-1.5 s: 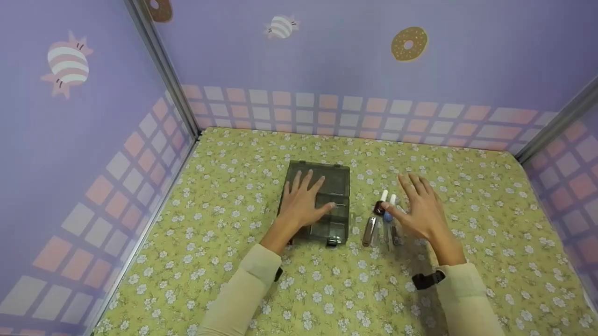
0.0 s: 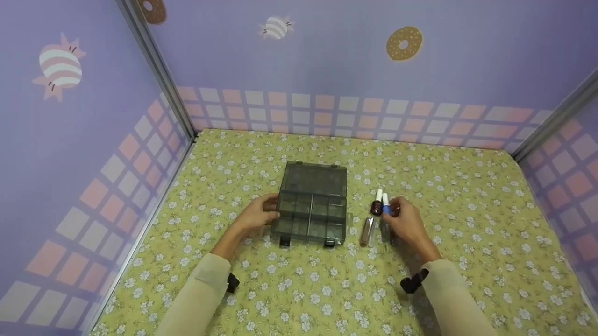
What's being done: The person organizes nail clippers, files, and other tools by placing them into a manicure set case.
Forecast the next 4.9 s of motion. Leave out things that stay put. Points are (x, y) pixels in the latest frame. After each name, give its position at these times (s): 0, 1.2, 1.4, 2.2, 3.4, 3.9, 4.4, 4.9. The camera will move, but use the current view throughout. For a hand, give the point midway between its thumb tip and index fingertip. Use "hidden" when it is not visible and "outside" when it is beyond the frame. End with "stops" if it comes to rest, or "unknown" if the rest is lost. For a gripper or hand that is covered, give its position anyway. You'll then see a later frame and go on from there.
blue nail polish bottle with white cap: (386, 204) (361, 198) (346, 197) (327, 203) (327, 210) stops
right hand: (383, 205) (356, 197) (343, 196) (324, 202) (372, 195) (373, 198) (369, 199) (365, 196)

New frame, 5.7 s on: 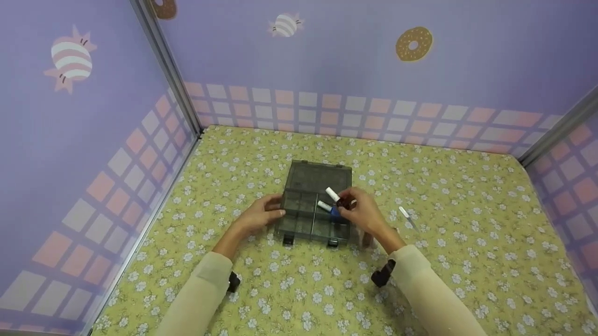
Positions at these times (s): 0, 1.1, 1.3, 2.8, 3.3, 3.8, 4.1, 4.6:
right hand: (335, 198) (335, 199) (330, 202) (396, 202) (404, 213) stops

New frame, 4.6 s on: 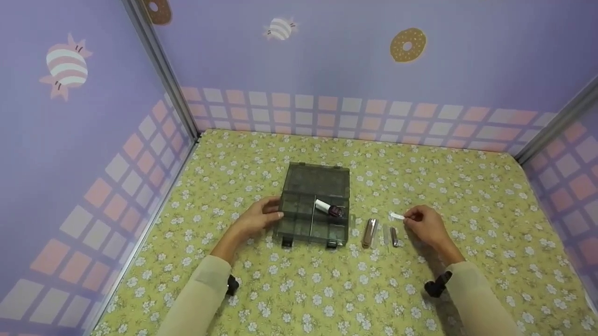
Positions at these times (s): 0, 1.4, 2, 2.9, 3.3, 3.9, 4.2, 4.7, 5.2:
white-handled nail file: (400, 217) (380, 206) (339, 195) (304, 197) (295, 199) hidden hidden hidden hidden
right hand: (402, 214) (380, 204) (340, 194) (305, 194) (296, 197) (305, 196) (326, 197) (362, 206) (384, 221)

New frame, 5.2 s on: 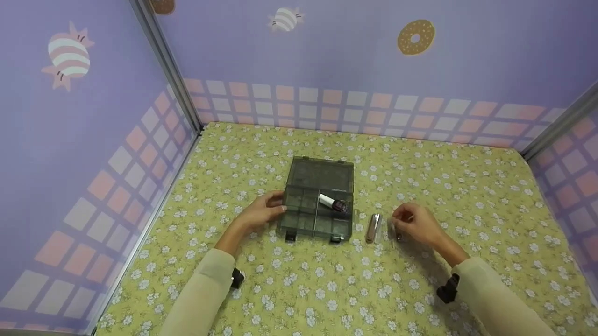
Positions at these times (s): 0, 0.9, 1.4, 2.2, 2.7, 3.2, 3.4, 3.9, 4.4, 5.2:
small silver nail clipper: (398, 234) (402, 229) (400, 232) (379, 220) (343, 211) (313, 210) (304, 214) (303, 219) (301, 224) (301, 224)
right hand: (388, 216) (397, 228) (399, 231) (375, 217) (340, 208) (311, 208) (304, 211) (298, 216) (319, 206) (365, 208)

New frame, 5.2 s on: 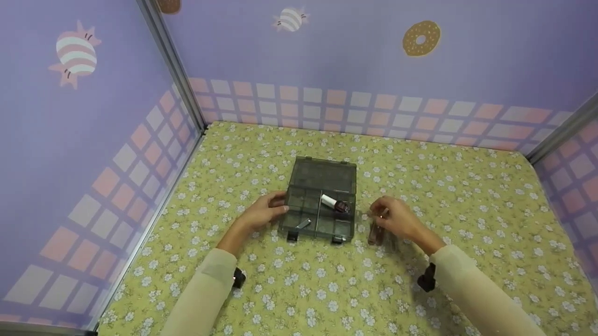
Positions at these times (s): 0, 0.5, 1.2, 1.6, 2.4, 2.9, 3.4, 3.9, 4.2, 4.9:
large bronze nail clipper: (375, 231) (375, 230) (371, 227) (380, 220) (351, 207) (325, 211) (311, 211) (301, 211) (300, 211) (302, 220)
right hand: (367, 210) (370, 217) (373, 224) (382, 218) (352, 206) (327, 209) (312, 210) (303, 209) (301, 209) (345, 206)

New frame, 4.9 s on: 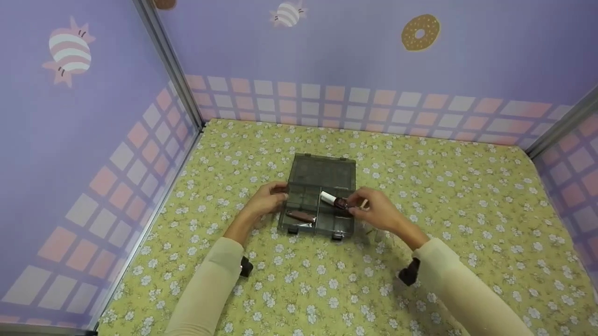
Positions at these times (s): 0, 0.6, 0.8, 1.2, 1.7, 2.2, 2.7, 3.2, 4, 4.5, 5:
flat metal nail file: hidden hidden hidden (371, 225) (372, 224) (370, 216) (348, 214) (328, 216) (334, 222) (338, 227) (338, 227)
right hand: (344, 203) (369, 215) (372, 219) (375, 221) (376, 221) (375, 212) (355, 211) (334, 214) (335, 210) (362, 205) (372, 217)

